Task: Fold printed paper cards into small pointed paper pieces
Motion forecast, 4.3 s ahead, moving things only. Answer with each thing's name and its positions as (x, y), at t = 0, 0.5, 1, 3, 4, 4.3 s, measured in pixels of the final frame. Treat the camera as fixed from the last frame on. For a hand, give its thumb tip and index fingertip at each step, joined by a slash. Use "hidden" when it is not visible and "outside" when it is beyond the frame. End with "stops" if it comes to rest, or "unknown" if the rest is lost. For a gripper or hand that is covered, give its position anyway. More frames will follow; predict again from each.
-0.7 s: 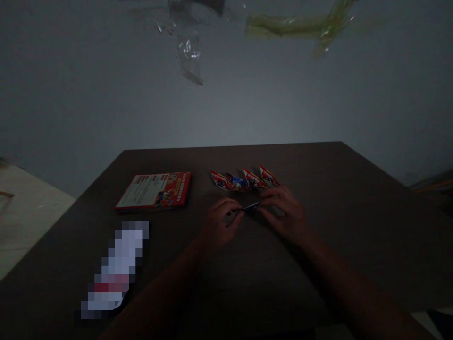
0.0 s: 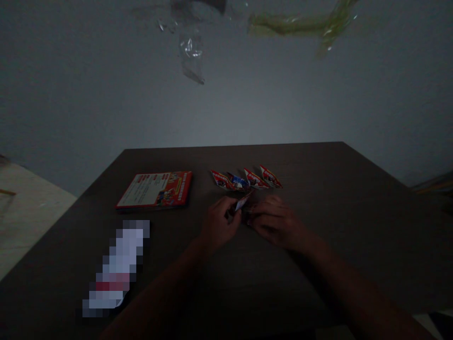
blue and red printed paper card: (244, 205) (245, 209) (251, 207) (250, 207) (253, 206) (254, 206)
left hand: (239, 211)/(241, 206) (240, 216)/(240, 212) (238, 214)/(236, 220) (242, 222)/(239, 223) (258, 237)/(258, 221) (261, 239)/(257, 219)
right hand: (255, 225)/(251, 227) (254, 236)/(247, 232) (254, 231)/(244, 223) (256, 218)/(257, 226) (258, 211)/(264, 218) (259, 211)/(263, 218)

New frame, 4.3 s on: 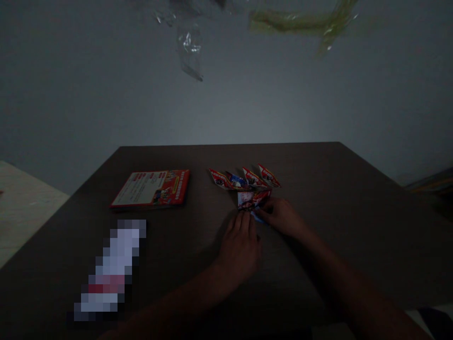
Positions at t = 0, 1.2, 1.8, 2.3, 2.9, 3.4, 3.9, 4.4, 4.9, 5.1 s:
left hand: (260, 238)/(256, 218) (261, 237)/(250, 214) (259, 235)/(244, 216) (259, 236)/(244, 216) (259, 235)/(245, 217) (257, 235)/(244, 219) (257, 235)/(251, 217) (257, 236)/(249, 220) (269, 250)/(259, 225) (272, 256)/(264, 227)

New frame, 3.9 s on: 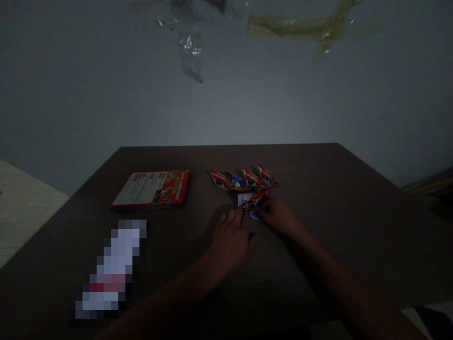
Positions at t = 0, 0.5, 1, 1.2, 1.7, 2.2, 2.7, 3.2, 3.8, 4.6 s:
blue and red printed paper card: (251, 204) (252, 203) (252, 204) (252, 205) (252, 205) (254, 206) (255, 206) (257, 209) (253, 209) (254, 215)
left hand: (256, 235)/(250, 217) (256, 235)/(248, 220) (267, 249)/(258, 225) (271, 256)/(263, 227) (274, 264)/(266, 226) (267, 258)/(256, 225) (260, 242)/(252, 224) (247, 221)/(247, 218) (240, 212)/(231, 203) (240, 215)/(246, 210)
right hand: (257, 211)/(261, 217) (257, 210)/(261, 216) (257, 211)/(261, 217) (256, 211)/(261, 217) (254, 215)/(261, 210) (260, 220)/(266, 215) (268, 225)/(273, 218) (266, 217)/(267, 205) (264, 207)/(261, 207) (260, 213)/(257, 207)

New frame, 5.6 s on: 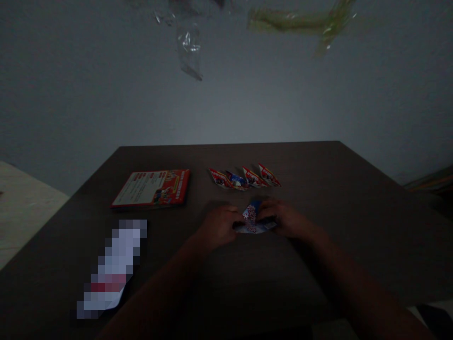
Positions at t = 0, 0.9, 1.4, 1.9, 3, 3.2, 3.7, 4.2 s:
left hand: (235, 230)/(248, 225) (237, 228)/(232, 227) stops
right hand: (268, 227)/(255, 225) (258, 223)/(254, 216) (257, 221)/(257, 212) (257, 220)/(257, 213) (259, 218)/(266, 222) (256, 216)/(263, 217) (244, 222)/(256, 194) (249, 222)/(259, 192)

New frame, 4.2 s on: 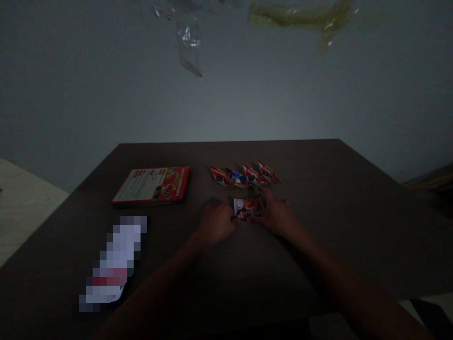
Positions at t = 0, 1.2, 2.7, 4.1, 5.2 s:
left hand: (237, 219)/(231, 224) (237, 220)/(231, 224) (238, 210)/(238, 205) (231, 217)/(235, 216) (236, 209)/(233, 212)
right hand: (248, 218)/(258, 189) (251, 218)/(251, 213) (253, 218)/(248, 219) (249, 220)/(244, 218) (251, 208)/(254, 214)

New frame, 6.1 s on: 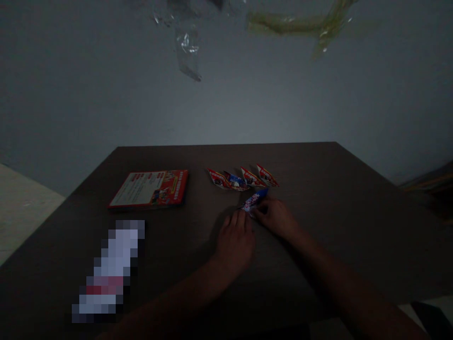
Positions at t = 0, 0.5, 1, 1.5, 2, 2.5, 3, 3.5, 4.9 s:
left hand: (252, 231)/(252, 217) (254, 232)/(249, 213) (253, 231)/(243, 212) (254, 230)/(242, 213) (254, 231)/(243, 212) (254, 230)/(242, 214) (254, 230)/(243, 215) (255, 231)/(248, 218) (265, 248)/(265, 225)

